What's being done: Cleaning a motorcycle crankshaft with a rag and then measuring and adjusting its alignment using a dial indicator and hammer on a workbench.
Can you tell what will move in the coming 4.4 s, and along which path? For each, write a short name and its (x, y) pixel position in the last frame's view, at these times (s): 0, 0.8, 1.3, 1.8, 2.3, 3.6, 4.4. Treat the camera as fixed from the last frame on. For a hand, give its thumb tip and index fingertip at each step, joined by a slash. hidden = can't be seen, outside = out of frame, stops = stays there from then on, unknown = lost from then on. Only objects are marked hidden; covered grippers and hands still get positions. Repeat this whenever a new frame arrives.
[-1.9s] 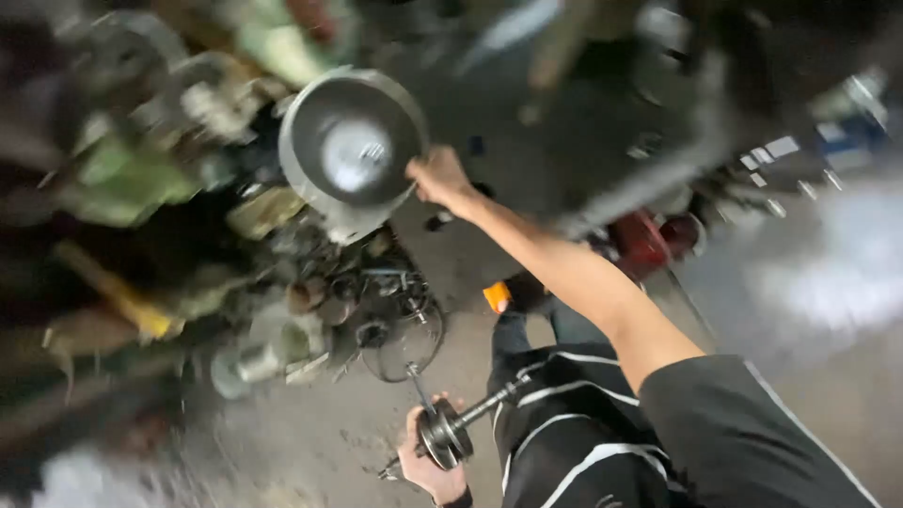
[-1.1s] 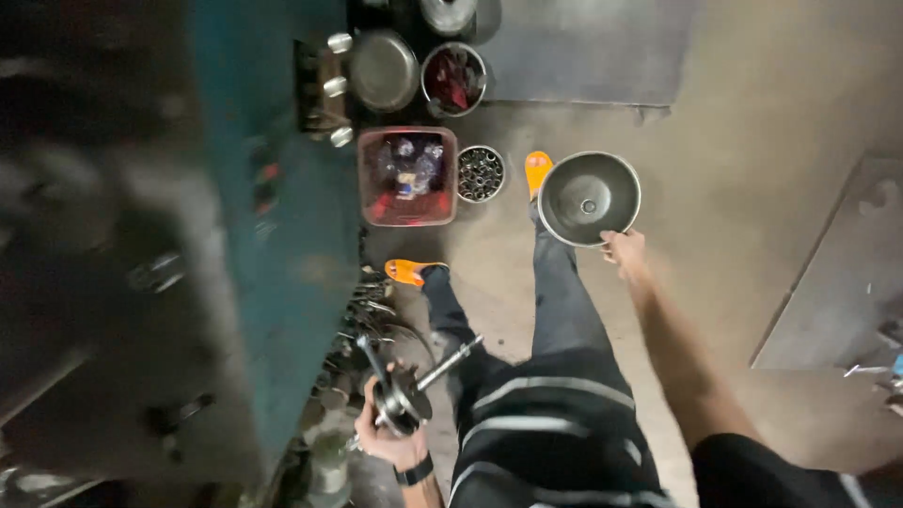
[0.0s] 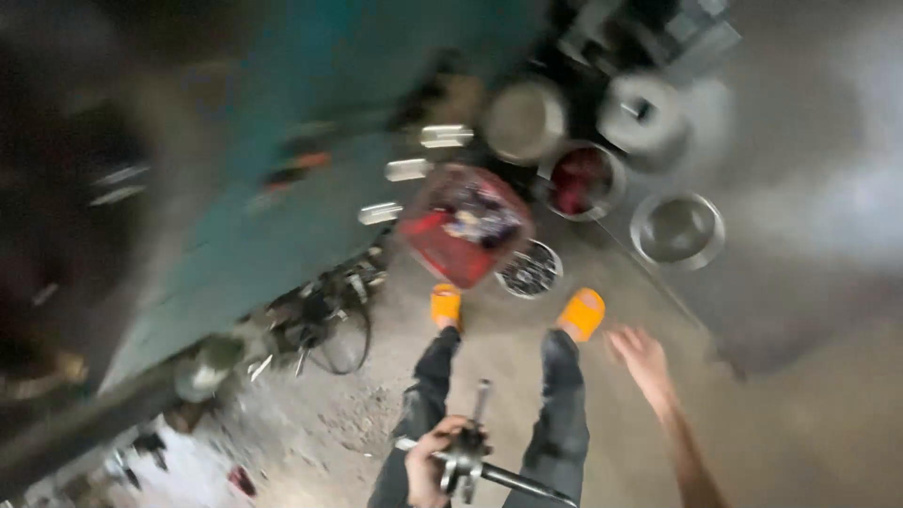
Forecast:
motorcycle crankshaft with connecting rod: (463, 460) (229, 467) (309, 434) (499, 421) outside hidden outside
pair of small ball bearings: hidden hidden (506, 388) (670, 284) (684, 265) stops
left hand: (445, 440)/(469, 428) (208, 456)/(235, 440) (291, 419)/(317, 409) (486, 403)/(501, 400) outside unknown
right hand: (613, 336)/(609, 334) (81, 199)/(83, 171) (488, 387)/(490, 391) (656, 281)/(683, 283) (752, 470)/(746, 496) unknown

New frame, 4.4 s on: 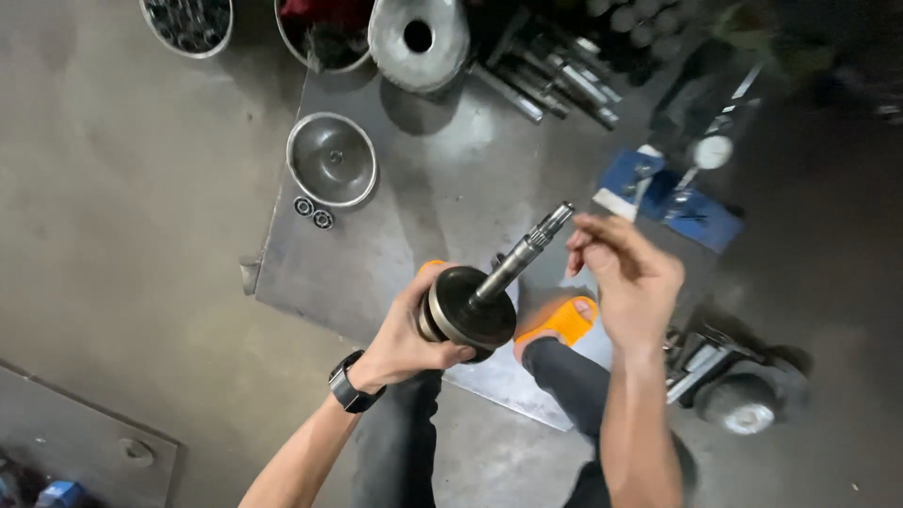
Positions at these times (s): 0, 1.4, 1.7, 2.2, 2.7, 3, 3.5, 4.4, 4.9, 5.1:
motorcycle crankshaft with connecting rod: (467, 310) (340, 317) (323, 333) (317, 340) (348, 282) (357, 259) (344, 278) (335, 234) (344, 277) (315, 277)
red rag: (325, 11) (325, 11) (325, 11) (325, 11) (325, 11) (325, 11) (325, 11) (351, 147) (316, 36) (316, 36)
grey-green rag: (332, 51) (332, 51) (332, 51) (332, 51) (332, 51) (332, 51) (332, 51) (362, 174) (355, 221) (342, 218)
left hand: (476, 353)/(468, 272) (343, 320)/(333, 313) (344, 340)/(301, 315) (343, 355)/(298, 316) (372, 302)/(321, 253) (360, 261)/(378, 199) (321, 272)/(343, 256) (313, 231)/(316, 205) (317, 283)/(319, 263) (290, 271)/(306, 251)
right hand: (586, 244)/(579, 223) (450, 273)/(452, 280) (422, 302)/(421, 294) (410, 300)/(412, 290) (393, 291)/(380, 265) (352, 261)/(360, 269) (317, 63)/(285, 20) (318, 153)/(325, 147) (280, 119)/(277, 91) (303, 252)/(305, 238)

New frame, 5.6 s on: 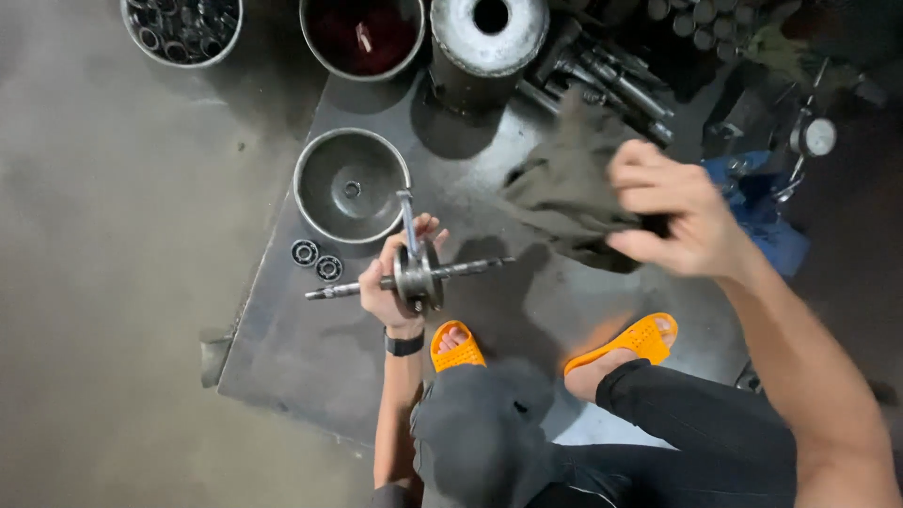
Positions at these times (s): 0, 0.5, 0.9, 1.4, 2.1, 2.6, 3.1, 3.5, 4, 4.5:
motorcycle crankshaft with connecting rod: (416, 277) (365, 238) (395, 248) (409, 257) (459, 237) (436, 245) (421, 235) (373, 266) (328, 318) (327, 321)
grey-green rag: (581, 190) (673, 170) (443, 234) (495, 253) (516, 294) (466, 213) (452, 259) (560, 276) (541, 247) (532, 246)
left hand: (378, 263)/(409, 253) (310, 237)/(343, 202) (369, 238)/(386, 202) (382, 244)/(401, 234) (403, 250)/(448, 196) (388, 237)/(422, 216) (412, 235)/(397, 207) (317, 264)/(352, 256) (238, 314)/(322, 291) (238, 321)/(318, 289)
right hand: (605, 243)/(635, 236) (708, 239)/(710, 208) (410, 264)/(414, 198) (465, 188)/(464, 203) (487, 233)/(494, 197) (459, 286)/(454, 219) (409, 275)/(441, 234) (547, 263)/(509, 245) (512, 242)/(509, 222) (501, 246)/(495, 220)

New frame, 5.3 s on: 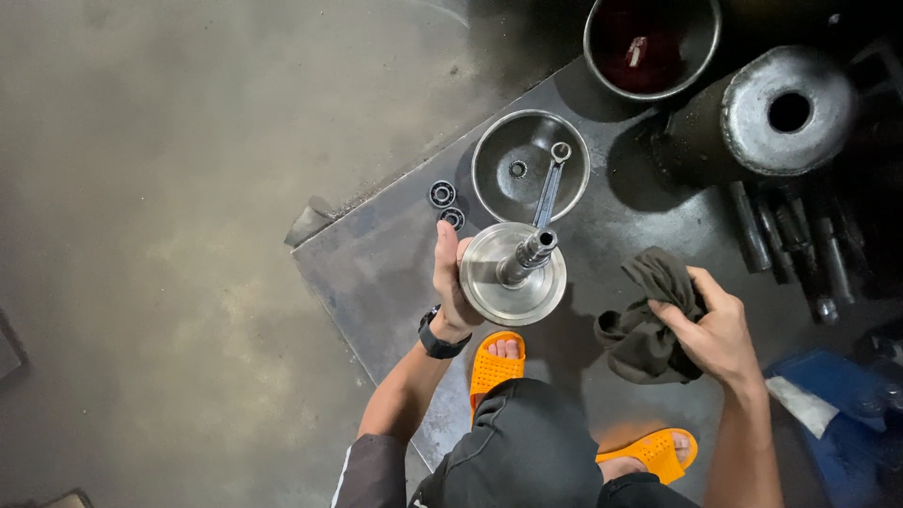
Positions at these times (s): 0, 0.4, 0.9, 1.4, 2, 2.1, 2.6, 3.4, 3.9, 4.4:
motorcycle crankshaft with connecting rod: (512, 272) (496, 267) (468, 256) (488, 252) (536, 286) (559, 285) (830, 116) (815, 114) stops
grey-green rag: (652, 319) (656, 280) (673, 21) (649, 45) stops
blue truing stand with rollers: (838, 418) (838, 418) (838, 418) (838, 418) (838, 418) (838, 418) (838, 418) (838, 418) (838, 418) (854, 445)
left hand: (437, 226)/(520, 262) (433, 219)/(514, 233) (417, 202)/(485, 209) (446, 191)/(500, 205) (529, 225)/(576, 278) (562, 233)/(595, 264) (546, 332)/(554, 335) (590, 321)/(592, 325) (761, 368)/(765, 346) (858, 414)/(845, 370)
right hand: (656, 305)/(664, 278) (663, 264)/(673, 238) outside (616, 66)/(623, 41) (634, 224)/(636, 236) (677, 250)/(683, 259) outside (889, 315)/outside outside (842, 490)/(889, 469)

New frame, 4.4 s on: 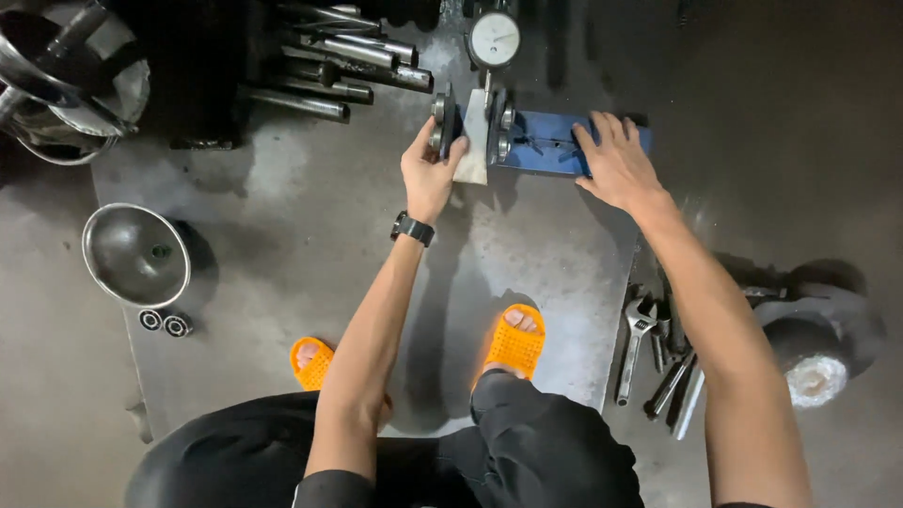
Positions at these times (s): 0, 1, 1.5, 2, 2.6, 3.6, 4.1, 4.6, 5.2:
motorcycle crankshaft with connecting rod: (49, 73) (49, 73) (49, 73) (41, 60) (372, 227) (483, 217) stops
blue truing stand with rollers: (543, 141) (553, 207) (563, 208) stops
white plastic card: (474, 138) (488, 207) (488, 196) (488, 196) (488, 196) (488, 196) (488, 196) (488, 196) (492, 184)
left hand: (461, 143)/(430, 121) (471, 233)/(458, 195) (113, 134)/(106, 132) outside (325, 228)/(329, 225) (494, 252)/(507, 234) (436, 309)/(443, 290) (446, 293)/(450, 289) (501, 254)/(477, 218)
right hand: (579, 180)/(578, 127) (586, 237)/(583, 189) (565, 359)/(551, 321) (624, 460)/(611, 438) (599, 288)/(595, 240) (568, 207)/(551, 230) (549, 235)/(552, 214) (543, 233)/(552, 217) (543, 215)/(546, 236)

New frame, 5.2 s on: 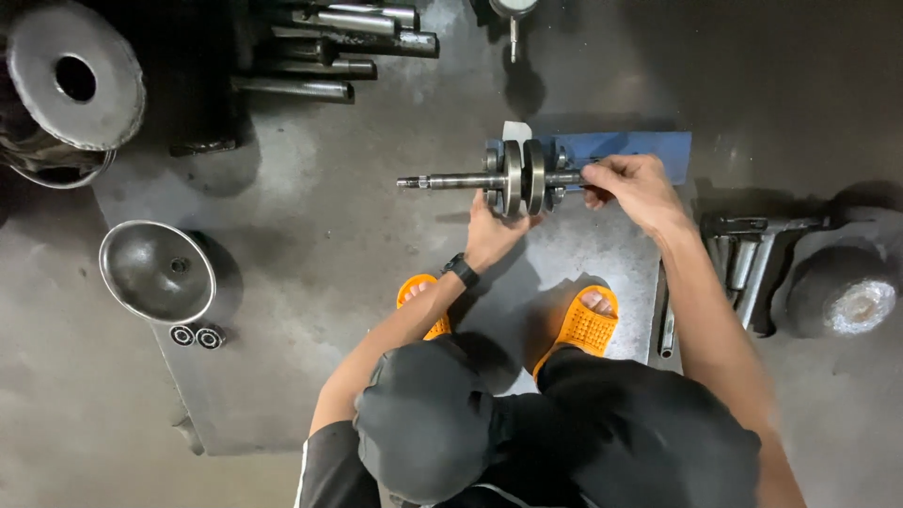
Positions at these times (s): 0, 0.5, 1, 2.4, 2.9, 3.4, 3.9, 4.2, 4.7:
white plastic card: (516, 144) (472, 251) (426, 157) (415, 155) stops
left hand: (535, 216)/(503, 183) (474, 302)/(446, 244) (400, 201)/(390, 133) (462, 274)/(464, 266) stops
right hand: (585, 167)/(589, 189) (587, 167)/(592, 190) (600, 164)/(592, 179) (597, 184)/(590, 180) (604, 154)/(590, 190) (600, 177)/(588, 160) (593, 185)/(585, 154) (593, 182)/(588, 175) (594, 174)/(584, 180)

